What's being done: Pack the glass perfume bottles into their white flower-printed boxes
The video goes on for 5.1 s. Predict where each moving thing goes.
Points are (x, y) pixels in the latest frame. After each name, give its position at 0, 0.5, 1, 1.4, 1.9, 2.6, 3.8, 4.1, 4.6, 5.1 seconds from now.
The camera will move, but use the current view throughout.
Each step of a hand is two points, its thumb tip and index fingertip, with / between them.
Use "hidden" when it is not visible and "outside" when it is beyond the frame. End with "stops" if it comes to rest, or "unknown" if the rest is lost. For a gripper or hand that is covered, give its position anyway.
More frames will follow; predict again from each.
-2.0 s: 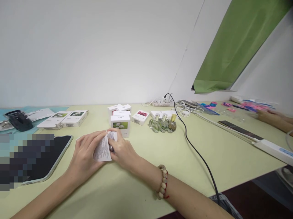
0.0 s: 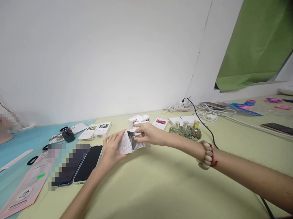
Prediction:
white perfume box: (129, 142) (129, 143) (129, 150) (131, 150) (134, 148) (122, 146) (122, 146) (122, 146) (125, 154) (124, 157)
round glass perfume bottle: (131, 140) (131, 141) (127, 144) (129, 146) (133, 146) (121, 141) (121, 141) (121, 141) (123, 146) (122, 150)
silver perfume cap: (137, 134) (137, 133) (127, 136) (130, 136) (139, 143) (153, 152) (153, 166) (150, 154) hidden hidden
small silver spray nozzle: hidden hidden hidden (127, 142) (131, 143) (120, 139) (120, 139) (120, 140) (120, 143) (120, 148)
left hand: (127, 151)/(126, 131) (130, 152)/(125, 133) (138, 154)/(120, 142) (139, 157)/(122, 143) (140, 159)/(124, 142) (130, 157)/(125, 147) (133, 161)/(150, 161) (122, 156)/(118, 144) (126, 149)/(115, 139) (123, 154)/(115, 147)
right hand: (137, 138)/(146, 139) (137, 139)/(141, 142) (126, 141)/(133, 139) (128, 142)/(134, 141) (141, 133)/(137, 138) (152, 155)/(149, 150) (139, 179)/(137, 172) (130, 148)/(128, 143) (122, 142)/(120, 141) (122, 147)/(122, 146)

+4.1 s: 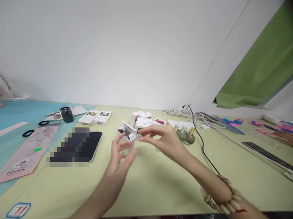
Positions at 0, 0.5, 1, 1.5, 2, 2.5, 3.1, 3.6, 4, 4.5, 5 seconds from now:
white perfume box: (127, 136) (127, 144) (125, 147) (126, 146) (125, 149) (126, 144) (128, 146) (128, 145) (127, 145) (128, 146) (128, 153)
round glass perfume bottle: (125, 132) (126, 137) (124, 141) (125, 140) (125, 144) (127, 141) (127, 141) (126, 142) (126, 143) (125, 146) (129, 154)
small silver spray nozzle: (125, 131) (124, 133) (123, 138) (126, 136) (127, 139) (129, 137) (129, 137) hidden hidden hidden hidden
left hand: (131, 146)/(124, 135) (129, 140)/(120, 129) (125, 144)/(119, 137) (125, 146)/(123, 136) (128, 147)/(125, 140) (127, 143)/(127, 137) (131, 142)/(128, 140) (130, 144)/(130, 141) (129, 146)/(124, 141) (129, 150)/(120, 145) (132, 160)/(119, 157)
right hand: (139, 140)/(137, 135) (126, 134)/(124, 132) (125, 137)/(124, 137) (128, 138)/(128, 138) (130, 139)/(128, 139) (134, 138)/(128, 138) (130, 139)/(131, 134) (127, 138)/(125, 138) (123, 141)/(125, 143) (128, 144)/(126, 145) (133, 154)/(134, 156)

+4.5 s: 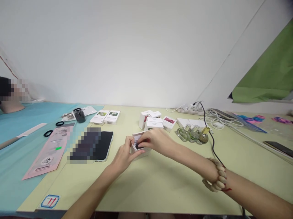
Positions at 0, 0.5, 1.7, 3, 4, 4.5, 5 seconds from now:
white perfume box: (140, 147) (142, 153) (142, 146) (144, 159) (147, 149) (148, 153) (134, 141)
round glass perfume bottle: (138, 146) (142, 154) (143, 149) (141, 156) (148, 138) (155, 134) (160, 154)
left hand: (141, 151)/(132, 146) (146, 161)/(134, 157) (144, 154)/(134, 141) (144, 171)/(147, 161) (140, 150)/(139, 140) (141, 151)/(142, 143) (130, 139)/(132, 139)
right hand: (141, 144)/(139, 145) (147, 154)/(147, 157) (173, 160)/(172, 160) unknown

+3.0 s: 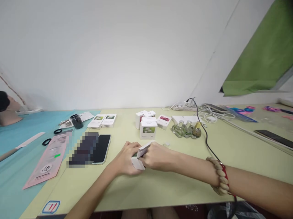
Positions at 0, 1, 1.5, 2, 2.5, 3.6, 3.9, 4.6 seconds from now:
white perfume box: (140, 158) (142, 147) (143, 151) (130, 142) stops
round glass perfume bottle: (137, 155) (140, 137) (145, 133) (153, 151) (149, 158) stops
small silver spray nozzle: hidden (159, 147) (159, 147) hidden hidden (155, 145) (152, 152) (150, 153)
left hand: (141, 169)/(142, 160) (136, 150)/(132, 140) (136, 150)/(136, 143) (126, 140)/(127, 140) (130, 144)/(132, 140) (152, 158)/(152, 153) stops

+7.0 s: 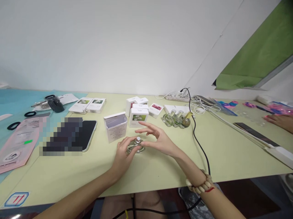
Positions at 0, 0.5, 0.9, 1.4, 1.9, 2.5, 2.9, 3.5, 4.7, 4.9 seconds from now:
white perfume box: (116, 127) (116, 127) (116, 127) (116, 127) (116, 127) (118, 125) (128, 134) (128, 134) (130, 133) (131, 133)
round glass perfume bottle: (136, 147) (136, 147) (136, 147) (135, 147) (135, 147) (133, 144) (128, 120) (128, 127) stops
silver perfume cap: hidden hidden (154, 131) (139, 132) (139, 137) (139, 134) (138, 111) hidden hidden hidden
left hand: (138, 146)/(139, 140) (139, 146)/(139, 140) (136, 145)/(136, 134) (139, 144)/(139, 138) (141, 150)/(131, 133) (118, 127)/(106, 117) (123, 135)/(119, 127) (123, 136)/(119, 126) (124, 137)/(123, 128) (124, 137)/(122, 128)
right hand: (141, 145)/(138, 123) (141, 139)/(138, 123) (153, 135)/(151, 127) (144, 131)/(137, 122) (139, 143)/(133, 134) (135, 144)/(132, 131) (134, 120)/(130, 108) (129, 130)/(122, 118) (131, 130)/(124, 121) (132, 132)/(125, 125)

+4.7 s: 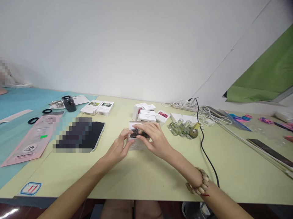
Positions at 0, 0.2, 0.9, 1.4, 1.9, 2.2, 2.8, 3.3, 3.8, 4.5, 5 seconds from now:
left hand: (131, 142)/(132, 133) (132, 142)/(131, 132) (131, 139)/(136, 137) (129, 136)/(130, 130) (131, 136)/(137, 134) (130, 136)/(134, 137) (134, 140)/(139, 136) (138, 139)/(140, 136) (137, 139)/(141, 130) (134, 140)/(138, 137) (139, 139)/(140, 136)
right hand: (139, 135)/(134, 126) (140, 137)/(133, 129) (153, 133)/(150, 129) (150, 135)/(145, 133) (148, 137)/(145, 132) (148, 130)/(141, 128) (147, 134)/(140, 131) (147, 134)/(141, 131) (149, 137)/(141, 131) (148, 129)/(142, 124) (148, 131)/(142, 127)

